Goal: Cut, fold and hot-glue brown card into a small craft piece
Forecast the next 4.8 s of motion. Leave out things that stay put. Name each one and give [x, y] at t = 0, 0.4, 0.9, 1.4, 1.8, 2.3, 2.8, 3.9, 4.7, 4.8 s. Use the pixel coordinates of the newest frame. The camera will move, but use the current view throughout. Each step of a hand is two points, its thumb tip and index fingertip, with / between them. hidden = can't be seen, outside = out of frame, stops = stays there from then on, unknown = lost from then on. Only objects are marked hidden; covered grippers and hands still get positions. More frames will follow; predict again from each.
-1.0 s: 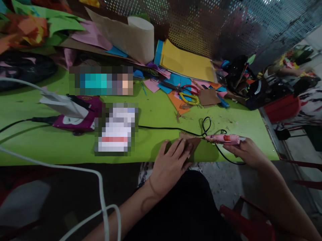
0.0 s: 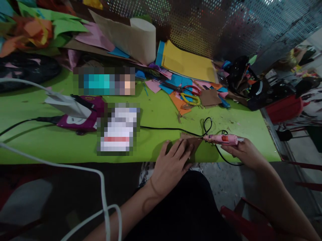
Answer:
pink hot glue gun: [224, 139] [223, 139] [242, 126] [246, 124] [243, 125] stops
brown card piece rolled into a cone: [191, 142] [192, 142] [192, 144] [191, 144] [190, 145] [191, 145] [190, 146] [185, 150] stops
left hand: [191, 161]/[192, 146] [191, 162]/[192, 146] [188, 160]/[192, 148] [183, 156]/[191, 148] [181, 159]/[191, 151] [182, 158]/[189, 152] [180, 160]/[187, 156] stops
right hand: [220, 146]/[213, 140] [219, 146]/[210, 138] [239, 128]/[231, 130] [248, 123]/[245, 127] [250, 126]/[252, 130] [208, 141]/[201, 138] [199, 147]/[192, 140] [194, 156]/[185, 147] [188, 149]/[183, 143] [188, 149]/[183, 142]

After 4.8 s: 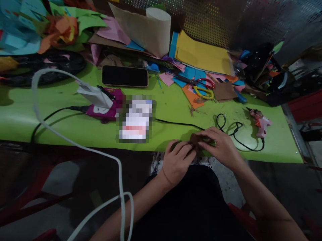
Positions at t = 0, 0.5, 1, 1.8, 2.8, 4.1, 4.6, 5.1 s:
right hand: [200, 142]/[195, 135] [200, 141]/[195, 135] [198, 140]/[194, 136] [210, 136]/[205, 133] [215, 153]/[209, 145] [223, 155]/[217, 146] [218, 156]/[212, 146] [218, 156]/[213, 147]

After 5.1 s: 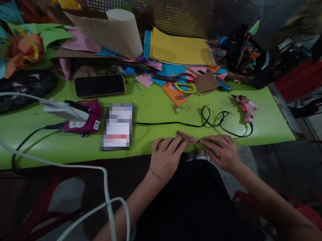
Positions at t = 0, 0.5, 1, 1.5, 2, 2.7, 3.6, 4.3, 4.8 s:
brown card piece rolled into a cone: [189, 138] [186, 138] [185, 139] [183, 139] [184, 140] [185, 139] [187, 139] [181, 137] [183, 137]
left hand: [181, 149]/[186, 142] [180, 149]/[185, 142] [176, 152]/[182, 144] [174, 154]/[180, 146] [176, 151]/[180, 147] [180, 149]/[183, 142] [180, 148]/[183, 142] [178, 144]/[178, 137] [182, 135]/[184, 137]
right hand: [208, 149]/[201, 141] [198, 148]/[192, 140] [195, 149]/[188, 141] [191, 151]/[183, 141] [195, 150]/[185, 138] [200, 151]/[192, 140] [203, 157]/[195, 143] [196, 146]/[185, 138] [198, 141]/[184, 137]

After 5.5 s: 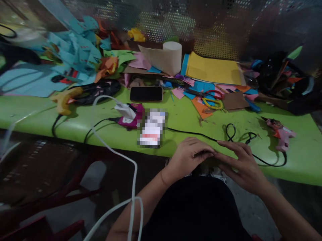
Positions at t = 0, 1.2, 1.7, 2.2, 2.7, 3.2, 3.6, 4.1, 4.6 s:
brown card piece rolled into a cone: [210, 154] [209, 155] [204, 147] [204, 148] [204, 148] [205, 149] [211, 146] [228, 120] [241, 100]
left hand: [213, 154]/[215, 154] [211, 155]/[214, 156] [196, 156]/[202, 149] [197, 157]/[202, 150] [198, 156]/[201, 150] [198, 156]/[196, 148] [204, 151]/[204, 151] [220, 123]/[218, 124] [232, 104]/[234, 104]
right hand: [222, 162]/[212, 154] [218, 171]/[210, 156] [215, 164]/[208, 149] [216, 164]/[208, 152] [216, 166]/[208, 155] [221, 160]/[217, 152] [224, 158]/[222, 151] [273, 138]/[281, 127] [273, 105]/[272, 97]

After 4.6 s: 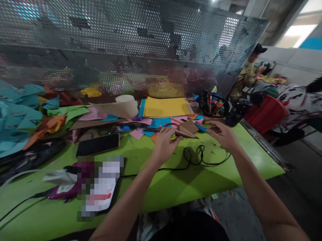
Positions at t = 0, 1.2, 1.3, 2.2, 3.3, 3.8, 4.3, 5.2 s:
brown card piece rolled into a cone: [186, 132] [172, 142] [173, 142] [182, 135] hidden [177, 141] [172, 130] [182, 134]
left hand: [180, 136]/[182, 136] [164, 133]/[160, 129] [165, 133]/[162, 130] [179, 138]/[181, 143] unknown
right hand: [207, 130]/[206, 123] [181, 150]/[177, 141] [183, 152]/[179, 147] [180, 144]/[179, 138] [113, 208]/[113, 208] unknown

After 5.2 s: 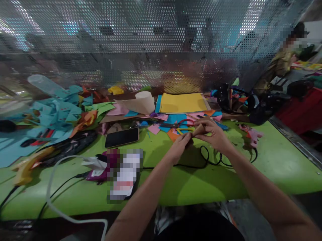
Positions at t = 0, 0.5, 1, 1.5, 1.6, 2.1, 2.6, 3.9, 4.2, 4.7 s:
right hand: [195, 135]/[193, 135] [196, 135]/[194, 132] [197, 133]/[196, 130] [197, 131]/[197, 129] [198, 131]/[197, 128] [197, 131]/[196, 130] [198, 131]/[196, 130] [198, 131]/[197, 130] [196, 132]/[196, 132] [196, 135]/[198, 135]

